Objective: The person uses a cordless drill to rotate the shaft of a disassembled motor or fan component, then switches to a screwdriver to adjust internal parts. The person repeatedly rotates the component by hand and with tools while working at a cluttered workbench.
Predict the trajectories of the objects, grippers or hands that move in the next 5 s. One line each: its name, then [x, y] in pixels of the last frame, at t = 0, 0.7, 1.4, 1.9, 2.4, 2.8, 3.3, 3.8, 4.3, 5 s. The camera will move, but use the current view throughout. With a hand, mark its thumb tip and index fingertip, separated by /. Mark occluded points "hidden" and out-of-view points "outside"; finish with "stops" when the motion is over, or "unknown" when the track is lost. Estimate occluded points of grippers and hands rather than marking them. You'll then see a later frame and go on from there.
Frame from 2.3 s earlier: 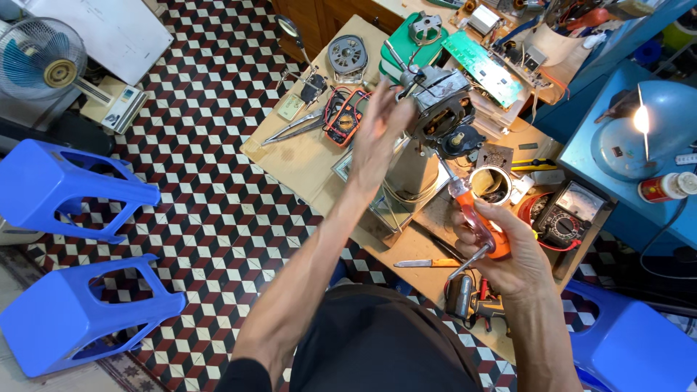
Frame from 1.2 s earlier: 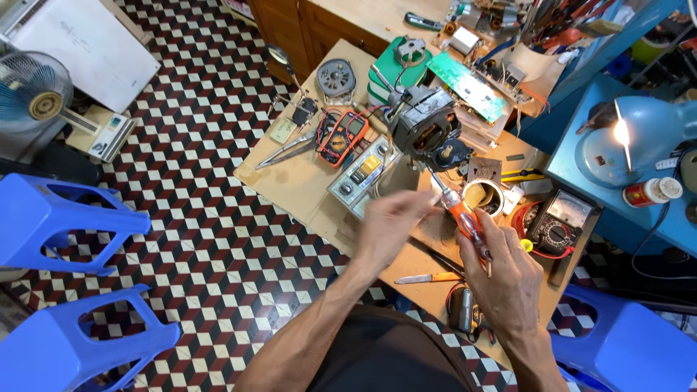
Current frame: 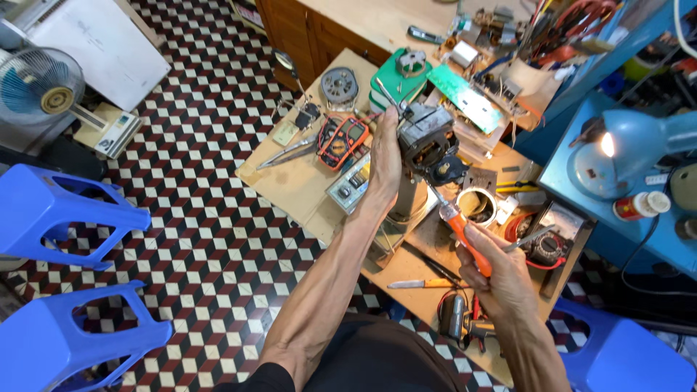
orange-handled screwdriver with crossbar: [457, 224] [471, 253] [458, 265] [453, 263] [444, 260] [442, 262] [452, 258] [486, 235] [492, 204] [486, 201]
gray fan motor assembly: [426, 137] [422, 138] [419, 133] [418, 131] [423, 132] [424, 133] [419, 130] [418, 135] [413, 139] [404, 142]
left hand: [387, 112]/[397, 103] [386, 84]/[379, 97] [380, 80]/[380, 93] [378, 76]/[386, 85] [381, 80]/[394, 75] [385, 81]/[386, 89] [376, 80]/[387, 85] [374, 84]/[387, 78] [381, 91]/[380, 97] [381, 90]/[380, 97]
right hand: [471, 232]/[457, 226] [482, 262]/[467, 254] [467, 274]/[455, 265] [461, 273]/[451, 263] [452, 272]/[444, 257] [450, 273]/[443, 258] [462, 269]/[455, 259] [495, 248]/[485, 234] [501, 213]/[489, 200] [495, 215]/[490, 199]

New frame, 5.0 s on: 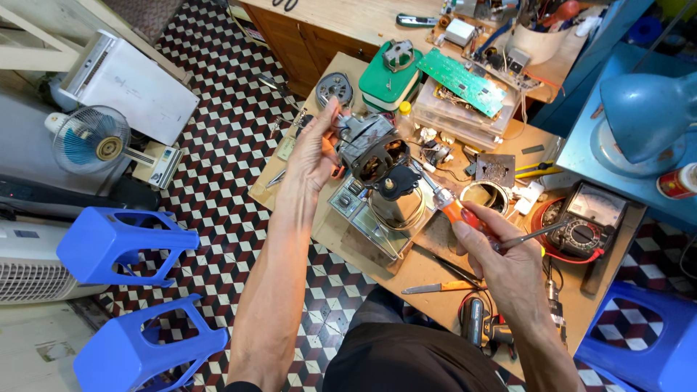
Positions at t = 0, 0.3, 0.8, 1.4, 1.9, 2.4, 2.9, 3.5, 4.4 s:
orange-handled screwdriver with crossbar: [454, 211] [458, 210] [463, 202] [416, 237] [412, 237] [409, 238] [407, 234] [486, 219] [522, 118]
right hand: [461, 228]/[462, 206] [466, 228]/[468, 207] [476, 220]/[469, 202] [423, 254]/[425, 236] [419, 252]/[419, 234] [419, 250]/[413, 242] [403, 249]/[409, 231] [482, 243]/[494, 222] [566, 93]/[553, 103]

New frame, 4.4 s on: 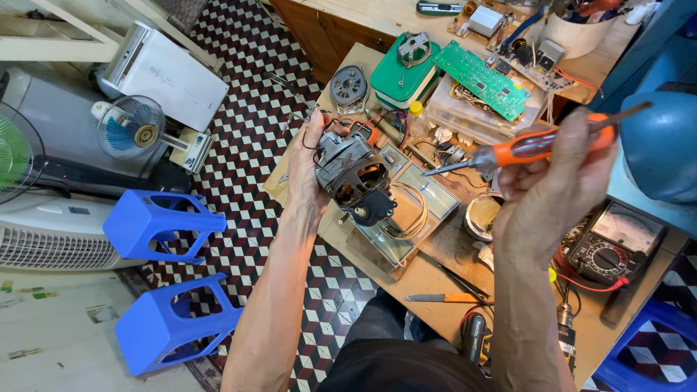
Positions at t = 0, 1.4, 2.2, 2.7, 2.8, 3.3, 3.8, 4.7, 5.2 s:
orange-handled screwdriver with crossbar: [517, 150] [516, 202] [501, 302] [402, 292] [393, 288] [387, 281] [371, 287] [379, 290] [431, 312]
gray fan motor assembly: [353, 173] [355, 167] [366, 169] [366, 161] [365, 165] [369, 165] [370, 166] [355, 175] [369, 168]
left hand: [314, 116]/[330, 120] [306, 114]/[331, 112] [311, 123]/[336, 115] [312, 117]/[338, 121] [312, 120]/[340, 122] [325, 119]/[348, 125] [325, 123]/[346, 128] [314, 134]/[340, 127] [315, 112]/[325, 123]
right hand: [568, 128]/[557, 133] [564, 185]/[580, 184] [512, 333]/[493, 294] [400, 323]/[412, 281] [389, 314]/[405, 274] [381, 308]/[399, 267] [372, 308]/[381, 273] [384, 298]/[381, 273] [431, 328]/[432, 296]

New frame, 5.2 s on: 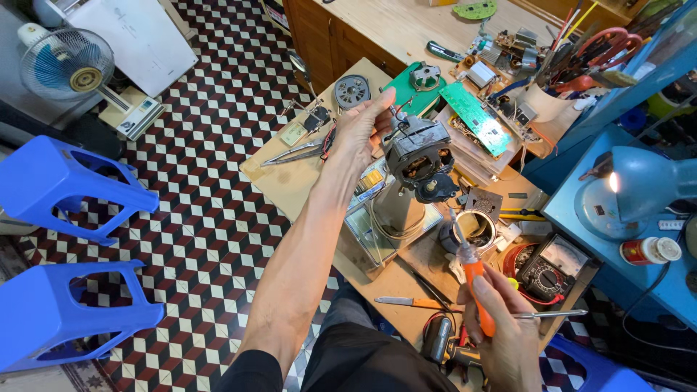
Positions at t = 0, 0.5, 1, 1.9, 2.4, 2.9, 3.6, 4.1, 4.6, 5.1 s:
orange-handled screwdriver with crossbar: [474, 271] [501, 248] [497, 244] [479, 226] [472, 222] [473, 220] [480, 216] [474, 219] [474, 225] [480, 224]
left hand: [390, 91]/[387, 105] [389, 93]/[393, 99] [397, 88]/[397, 102] [393, 100]/[407, 108] [405, 100]/[416, 115] [405, 102]/[415, 115] [406, 105]/[416, 117] [400, 108]/[414, 120] stops
right hand: [480, 280]/[470, 262] [510, 256]/[499, 241] [505, 251]/[495, 236] [480, 241]/[486, 222] [471, 238]/[476, 218] [473, 238]/[478, 218] [475, 237]/[490, 207] [471, 235]/[477, 213] [502, 224]/[473, 234] [478, 242]/[485, 216]

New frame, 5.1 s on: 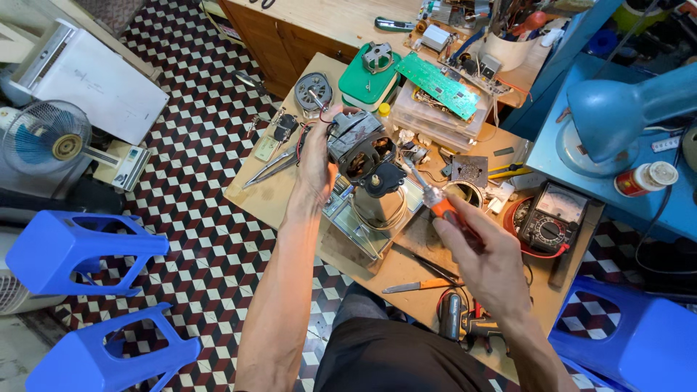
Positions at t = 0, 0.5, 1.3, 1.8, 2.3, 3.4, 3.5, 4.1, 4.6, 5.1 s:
orange-handled screwdriver with crossbar: [443, 207] [432, 203] [436, 203] [435, 203] [434, 204] [431, 203] [432, 203] [427, 202] [435, 206] [433, 209]
left hand: [334, 108]/[355, 112] [332, 105]/[355, 111] [370, 118]/[390, 110] [362, 116]/[384, 114] [359, 114]/[381, 115] stops
right hand: [444, 227]/[448, 197] [431, 227]/[438, 191] [434, 225]/[444, 188] [434, 225]/[442, 190] [433, 225]/[440, 190] [431, 225]/[439, 189] [432, 225]/[438, 190] [428, 222]/[430, 187] [458, 197]/[439, 208] [428, 228]/[439, 194]

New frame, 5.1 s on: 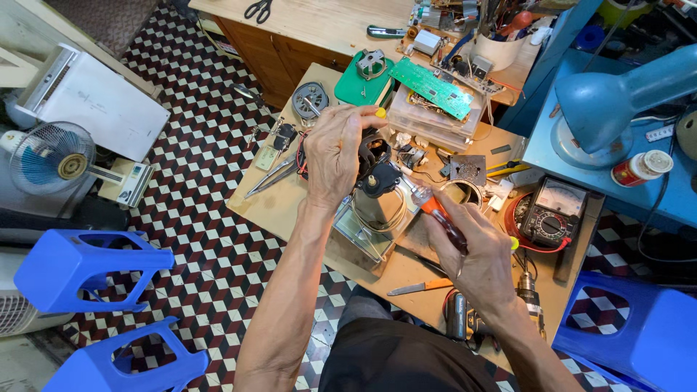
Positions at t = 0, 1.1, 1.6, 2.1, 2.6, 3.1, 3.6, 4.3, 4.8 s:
orange-handled screwdriver with crossbar: [431, 205] [431, 204] [431, 203] [429, 202] [448, 210] [428, 205] [434, 192] [432, 205] [441, 204]
gray fan motor assembly: [362, 148] [361, 147] [362, 150] [359, 146] [372, 145] [356, 147] [375, 138] [375, 140] [374, 145]
left hand: [354, 116]/[378, 121] [353, 114]/[379, 118] [365, 118]/[377, 126] [365, 118]/[375, 123] [382, 111]/[386, 112] [341, 127]/[304, 127] [375, 123]/[367, 91] [377, 105]/[367, 117] [374, 103]/[364, 118]
right hand: [428, 223]/[437, 190] [427, 221]/[435, 188] [426, 218]/[436, 188] [435, 206]/[432, 196] [446, 221]/[444, 205] [431, 217]/[425, 197] [433, 208]/[440, 181] [446, 200]/[425, 206] [446, 213]/[440, 194]

